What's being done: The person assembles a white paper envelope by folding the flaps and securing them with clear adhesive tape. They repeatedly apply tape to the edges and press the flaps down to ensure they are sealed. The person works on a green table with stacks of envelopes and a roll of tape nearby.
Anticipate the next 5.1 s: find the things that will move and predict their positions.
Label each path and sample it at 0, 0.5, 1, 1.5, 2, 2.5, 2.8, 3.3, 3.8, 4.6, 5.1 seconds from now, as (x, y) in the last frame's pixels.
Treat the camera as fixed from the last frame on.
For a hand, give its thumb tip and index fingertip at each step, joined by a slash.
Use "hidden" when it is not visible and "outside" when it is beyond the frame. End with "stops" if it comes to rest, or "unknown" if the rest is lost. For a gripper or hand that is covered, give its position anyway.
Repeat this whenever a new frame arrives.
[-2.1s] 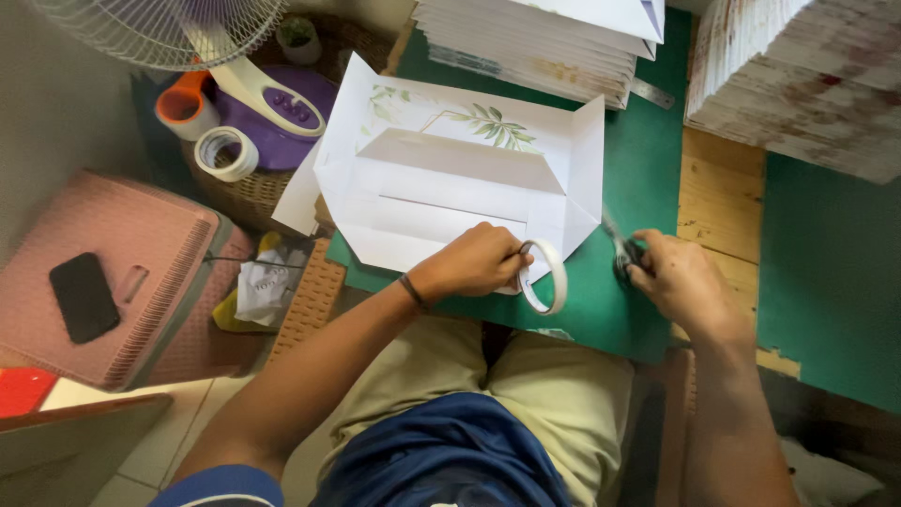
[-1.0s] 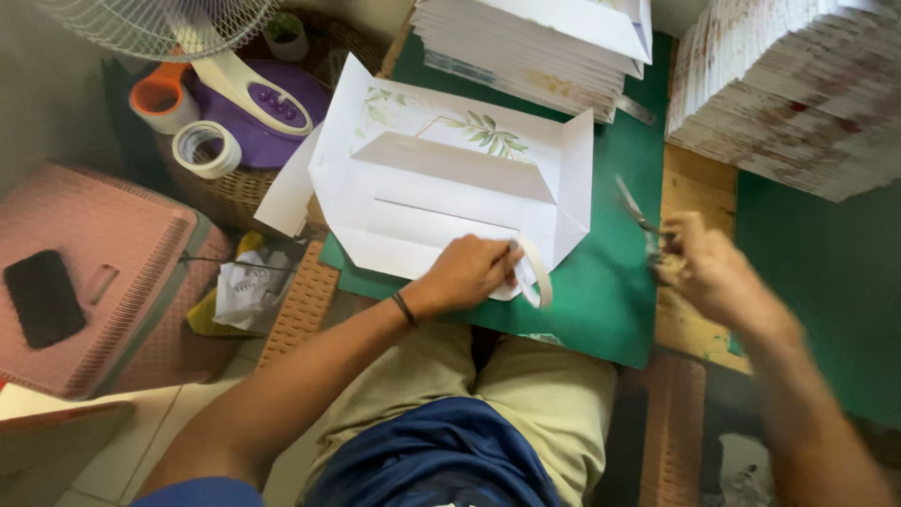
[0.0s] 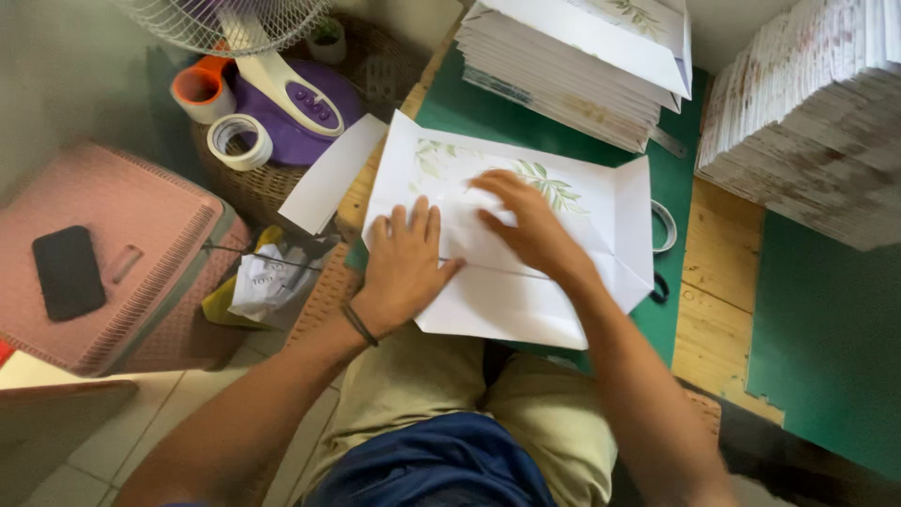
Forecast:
white paper envelope with leaf print: (510, 237) (504, 233) (507, 234) (501, 232) (488, 192) (493, 199) stops
left hand: (458, 262)/(430, 204) (454, 265)/(426, 206) (451, 262)/(427, 210) (449, 260)/(427, 208) (427, 213)/(416, 168) stops
right hand: (483, 214)/(475, 184) (443, 194)/(441, 186) (440, 199)/(452, 194) (548, 175)/(538, 179) (500, 269)/(503, 272) (394, 279)/(393, 258) (395, 276)/(403, 272) (392, 271)/(399, 263) (398, 282)/(405, 275) (402, 273)/(408, 270) (392, 272)/(405, 268)

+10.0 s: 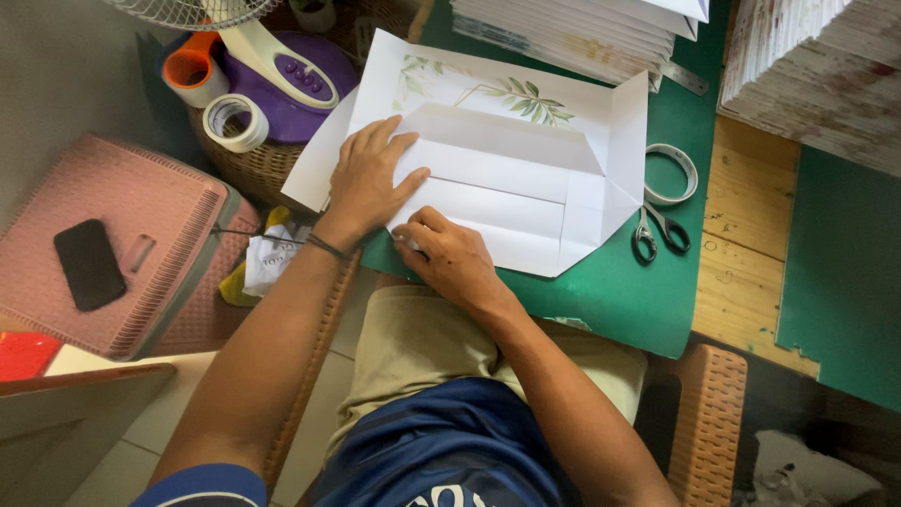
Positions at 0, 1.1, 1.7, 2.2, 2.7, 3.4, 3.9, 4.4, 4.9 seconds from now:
right hand: (400, 245)/(399, 235) (399, 248)/(401, 239) (398, 247)/(402, 238) (398, 248)/(404, 240) (398, 248)/(404, 240) (400, 246)/(405, 241) (400, 246)/(406, 240) (404, 247)/(407, 242) (423, 233)/(420, 236)

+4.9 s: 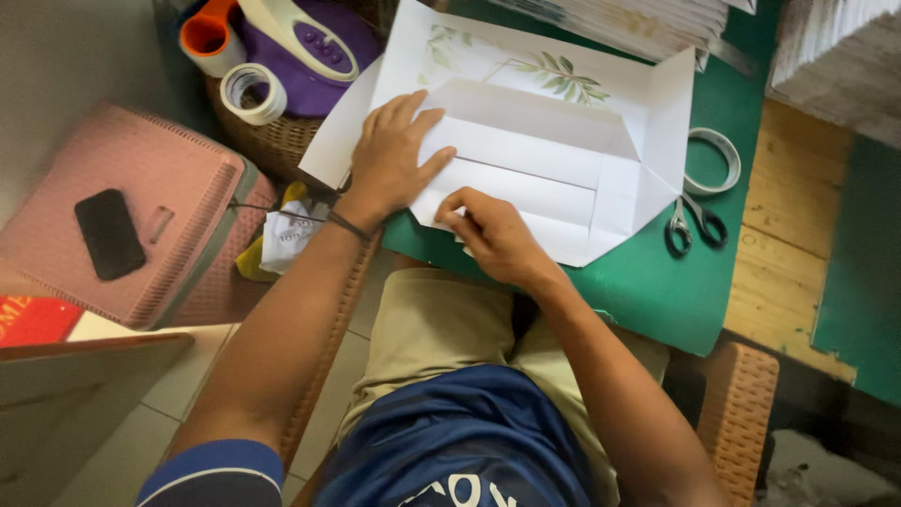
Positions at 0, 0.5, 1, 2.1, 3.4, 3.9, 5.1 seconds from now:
white rectangular card strip: (335, 137) (335, 137) (335, 137) (368, 123) (359, 21) (529, 170) (530, 170)
white tape backing strip: (458, 225) (839, 277) hidden hidden hidden hidden hidden
left hand: (450, 154)/(438, 112) (449, 159)/(437, 115) (445, 158)/(436, 115) (348, 187)/(323, 150) (277, 40)/(256, 21) (431, 156)/(433, 132) (530, 207)/(507, 186)
right hand: (448, 215)/(445, 218) (843, 220)/(809, 238) (824, 267)/(817, 263) (613, 213)/(618, 199) (610, 215)/(613, 205) (623, 205)/(622, 185) (617, 196)/(630, 152)

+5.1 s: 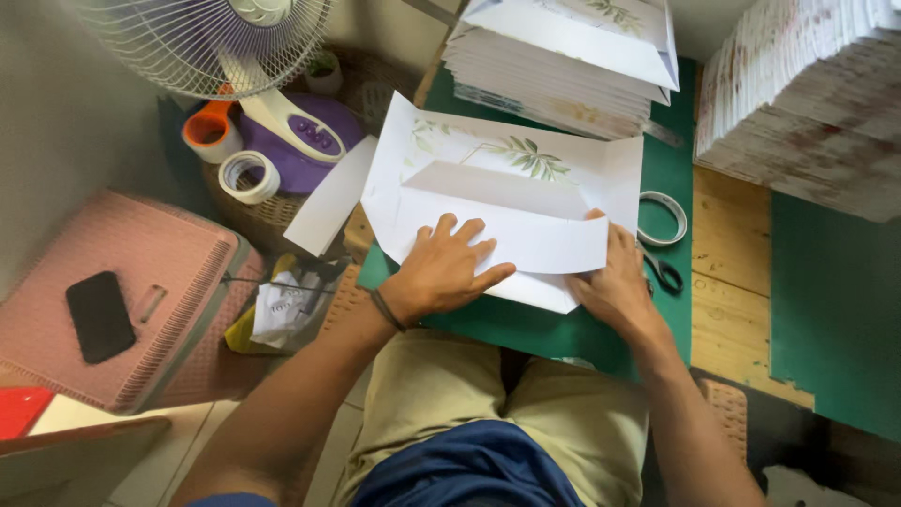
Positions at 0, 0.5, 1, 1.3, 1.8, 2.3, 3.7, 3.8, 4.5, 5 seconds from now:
white paper envelope with leaf print: (507, 204) (490, 200) (505, 208) (503, 206) (500, 197) (505, 211) (802, 341) (794, 344) (889, 332) outside
white paper envelope with leaf print: (577, 28) (577, 28) (577, 28) (577, 28) (577, 28) (577, 28) (577, 28) (577, 28) (507, 143) (482, 229)
white rectangular card strip: (504, 239) (486, 237) (496, 239) (485, 237) (484, 236) hidden hidden hidden hidden hidden
left hand: (507, 273)/(485, 254) (491, 270)/(470, 256) (419, 189)/(433, 188) (392, 209)/(403, 178) (403, 260)/(408, 220) (468, 217)/(425, 154) (455, 227)/(425, 173) (460, 233)/(429, 176) (461, 234)/(448, 189) (386, 247)/(368, 238)
right hand: (581, 258)/(587, 221) (530, 274)/(516, 264) (436, 253)/(455, 248) (434, 250)/(460, 259) (560, 292)/(569, 244) (548, 196)/(566, 189) (766, 330)/(804, 316) (734, 319)/(770, 289) (478, 293)/(473, 244) (546, 303)/(561, 262)

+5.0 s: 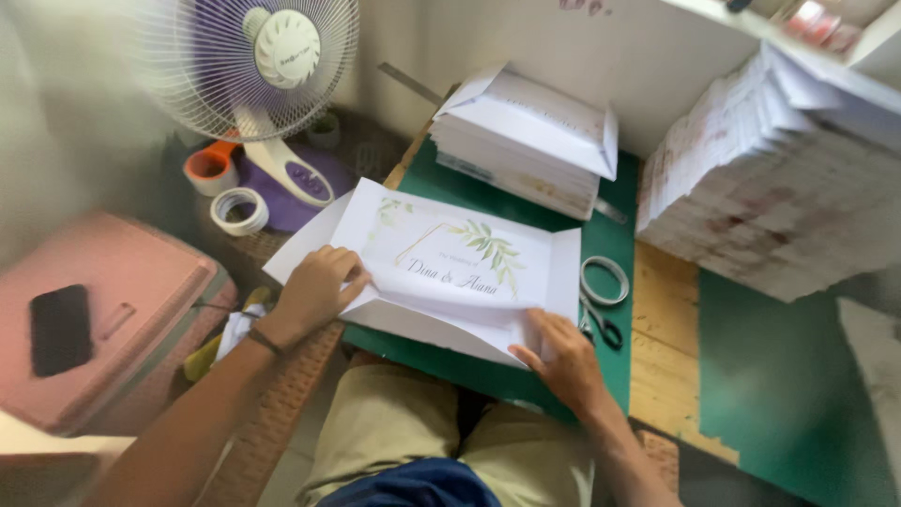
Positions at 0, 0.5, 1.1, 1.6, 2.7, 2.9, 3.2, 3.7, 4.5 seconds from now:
white paper envelope with leaf print: (462, 275) (448, 278) (455, 326) (455, 327) (459, 326) stops
thin white tape roll: (602, 280) (591, 279) (559, 332) (524, 351) (533, 349) stops
left hand: (372, 285)/(355, 276) (395, 282)/(397, 249) (423, 326)/(429, 279) (459, 349)/(458, 348) (400, 287)/(398, 277) stops
right hand: (514, 347)/(529, 310) (585, 303)/(602, 279) (594, 349)/(577, 347) (552, 372)/(545, 383) (540, 325)/(526, 321) stops

